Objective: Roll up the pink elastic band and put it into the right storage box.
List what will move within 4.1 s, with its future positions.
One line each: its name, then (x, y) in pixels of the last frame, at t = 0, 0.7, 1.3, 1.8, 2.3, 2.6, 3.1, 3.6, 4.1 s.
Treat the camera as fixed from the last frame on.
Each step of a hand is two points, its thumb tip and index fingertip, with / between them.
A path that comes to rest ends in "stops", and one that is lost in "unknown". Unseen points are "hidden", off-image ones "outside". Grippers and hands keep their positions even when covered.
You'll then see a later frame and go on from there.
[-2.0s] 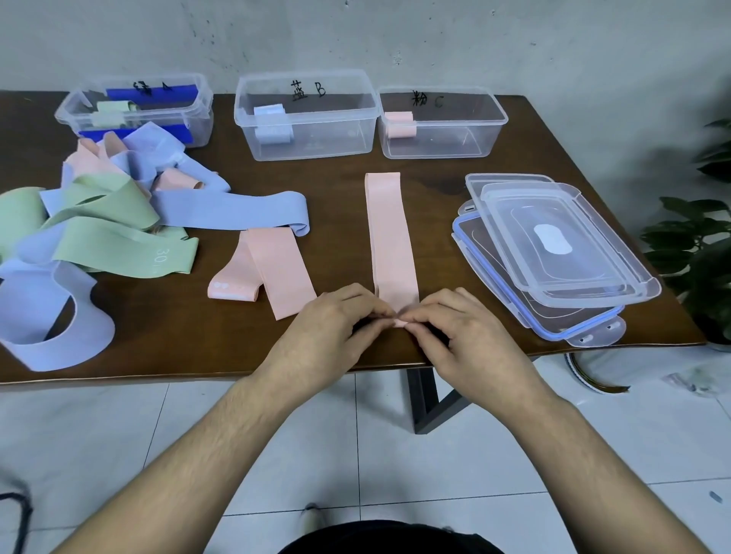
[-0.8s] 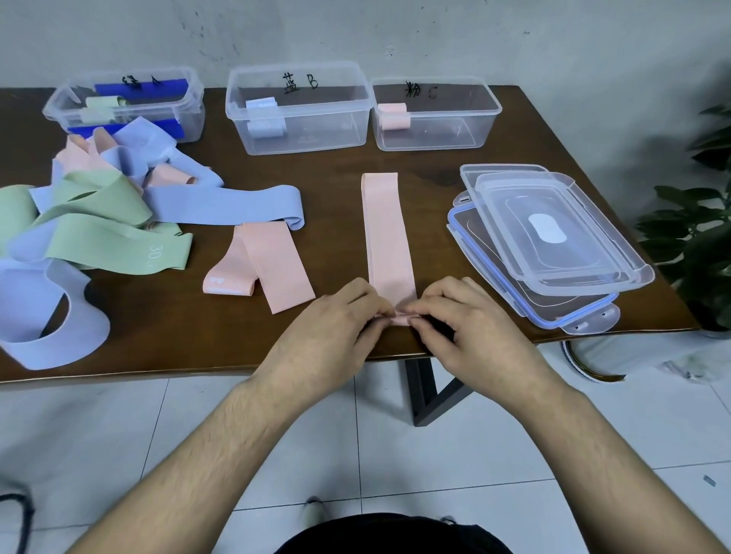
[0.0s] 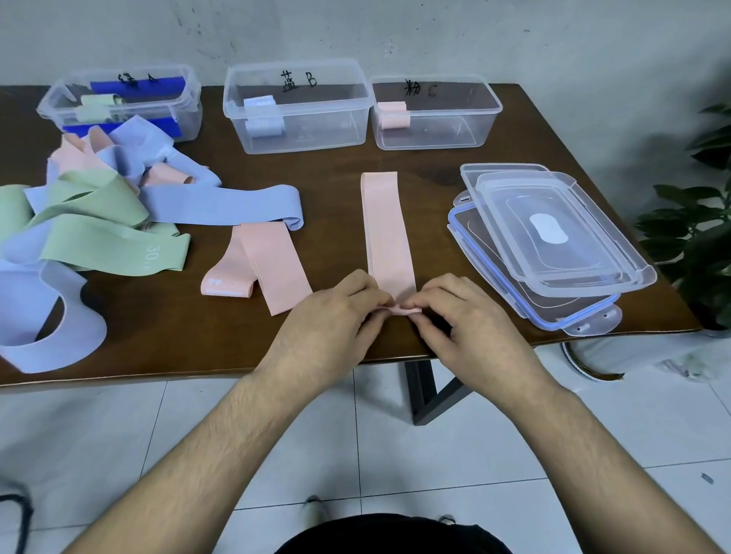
pink elastic band: (388, 244) (387, 240) (376, 259) (373, 258) stops
left hand: (389, 308)/(394, 300) (388, 299)/(391, 285) (372, 325)/(378, 317) (368, 326)/(373, 315) (372, 317)/(372, 305) (371, 309)/(373, 299) (374, 310)/(377, 303) (373, 306)/(373, 297) (373, 311)/(374, 306)
right hand: (415, 315)/(403, 304) (401, 304)/(393, 286) (391, 331)/(381, 313) (393, 323)/(382, 313) (391, 315)/(383, 305) stops

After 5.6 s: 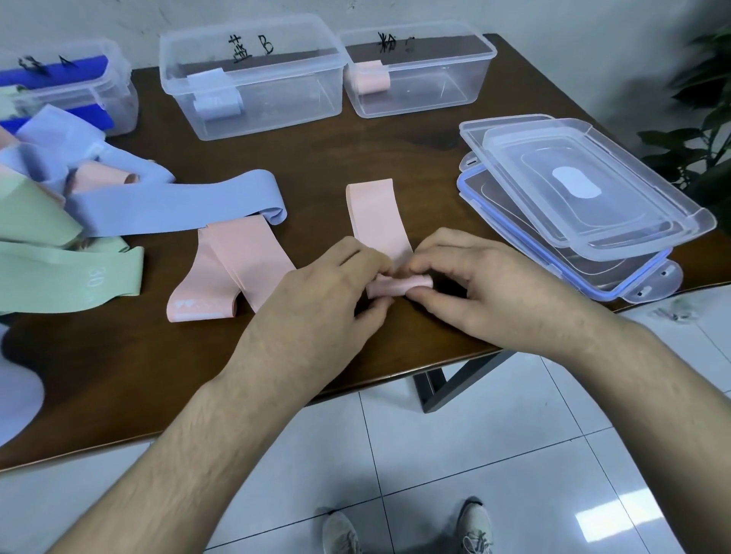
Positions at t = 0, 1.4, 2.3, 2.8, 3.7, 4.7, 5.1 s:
pink elastic band: (383, 240) (387, 253) (385, 243) (393, 263) (398, 278) (397, 269) (398, 262)
left hand: (391, 296)/(388, 277) (395, 295)/(395, 275) (382, 274)/(385, 263) (383, 315)/(388, 296) (384, 317)/(392, 298) (380, 282)/(385, 266) (381, 265)/(393, 245)
right hand: (410, 289)/(395, 278) (414, 297)/(394, 284) (407, 286)/(394, 265) (411, 299)/(400, 288) (419, 310)/(404, 295) (406, 280)/(396, 264) (405, 270)/(395, 252)

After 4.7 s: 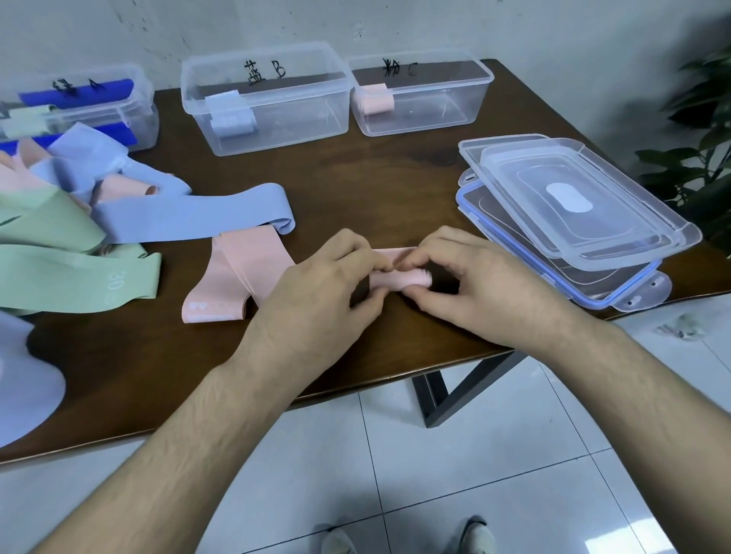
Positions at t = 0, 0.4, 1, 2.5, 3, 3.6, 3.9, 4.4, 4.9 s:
pink elastic band: (399, 275) (400, 269) (397, 258) (371, 151) (385, 74) (394, 55) (388, 88) (379, 101) (374, 100)
left hand: (382, 287)/(387, 272) (383, 272)/(394, 253) (384, 257)/(390, 240) (369, 139)/(377, 152) (382, 65)/(383, 75) (400, 39)/(392, 35) (376, 33)/(381, 54) (358, 75)/(361, 102) (360, 79)/(350, 97)
right hand: (406, 286)/(397, 271) (406, 277)/(397, 260) (405, 270)/(395, 245) (352, 171)/(360, 131) (374, 82)/(379, 36) (404, 54)/(397, 48) (405, 84)/(398, 79) (395, 101)/(384, 98) (387, 106)/(381, 103)

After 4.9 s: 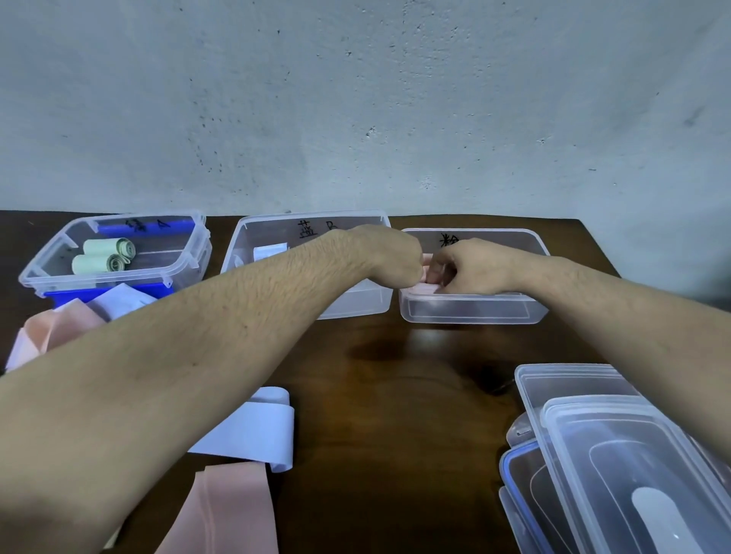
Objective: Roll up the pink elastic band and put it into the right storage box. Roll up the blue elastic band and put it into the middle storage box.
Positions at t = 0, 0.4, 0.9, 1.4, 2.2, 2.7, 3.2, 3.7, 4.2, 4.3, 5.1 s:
blue elastic band: (236, 433) (236, 433) (236, 433) (236, 433) (236, 433) (205, 406) (222, 431) (368, 475) (403, 536) (412, 538) (386, 464)
left hand: (411, 265)/(396, 283) (412, 264)/(393, 284) (412, 260)/(398, 280) (415, 251)/(403, 270) (268, 400)/(279, 384) (198, 495)/(176, 488) (206, 498)/(187, 509) (285, 533)/outside (327, 435)/(343, 413) (341, 437)/(354, 407) (365, 379)/(364, 339)
right hand: (437, 292)/(432, 284) (432, 291)/(432, 282) (430, 289)/(425, 277) (423, 264)/(434, 264) (282, 386)/(322, 393) (229, 451)/(226, 389) (270, 454)/(283, 461) (327, 457)/(328, 450) (353, 553)/(344, 544) outside/(355, 549) (386, 523)/(420, 550)

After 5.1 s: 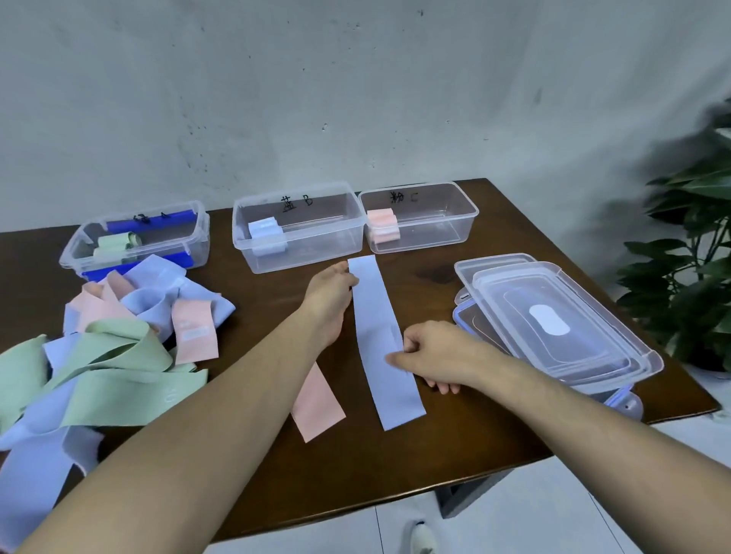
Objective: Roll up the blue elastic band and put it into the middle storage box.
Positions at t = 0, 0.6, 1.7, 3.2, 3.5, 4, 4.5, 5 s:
left hand: (356, 286)/(349, 266) (392, 406)/(392, 396) (395, 433)/(397, 427) (391, 428)/(395, 423) (391, 418)/(396, 416) (388, 415)/(393, 409) (385, 411)/(385, 404) (380, 406)/(386, 398)
right hand: (388, 353)/(412, 362) (406, 419)/(390, 384) (412, 429)/(403, 419) (410, 422)/(406, 419) (408, 418)/(405, 420) (407, 414)/(399, 407) (408, 413)/(401, 401) (409, 406)/(400, 393)

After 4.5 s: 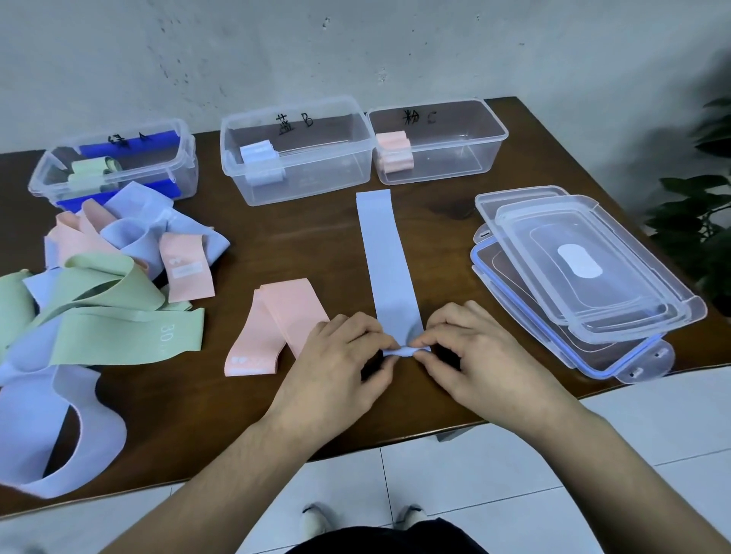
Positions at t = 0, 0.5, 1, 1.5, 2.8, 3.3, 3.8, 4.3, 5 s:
blue elastic band: (388, 272) (389, 270) (389, 268) (391, 287) (390, 279) (390, 276) (388, 272) (388, 268) (392, 301)
left hand: (394, 354)/(394, 347) (390, 350)/(395, 341) (389, 347)/(393, 335) (398, 368)/(404, 358) (393, 355)/(400, 344) (389, 339)/(400, 330) (386, 329)/(398, 324) (387, 332)/(392, 318) (399, 364)/(401, 351)
right hand: (419, 357)/(412, 344) (419, 349)/(410, 336) (416, 345)/(406, 330) (422, 368)/(412, 361) (418, 357)/(407, 344) (416, 345)/(411, 338) (416, 346)/(406, 329) (416, 339)/(401, 317) (428, 372)/(413, 357)

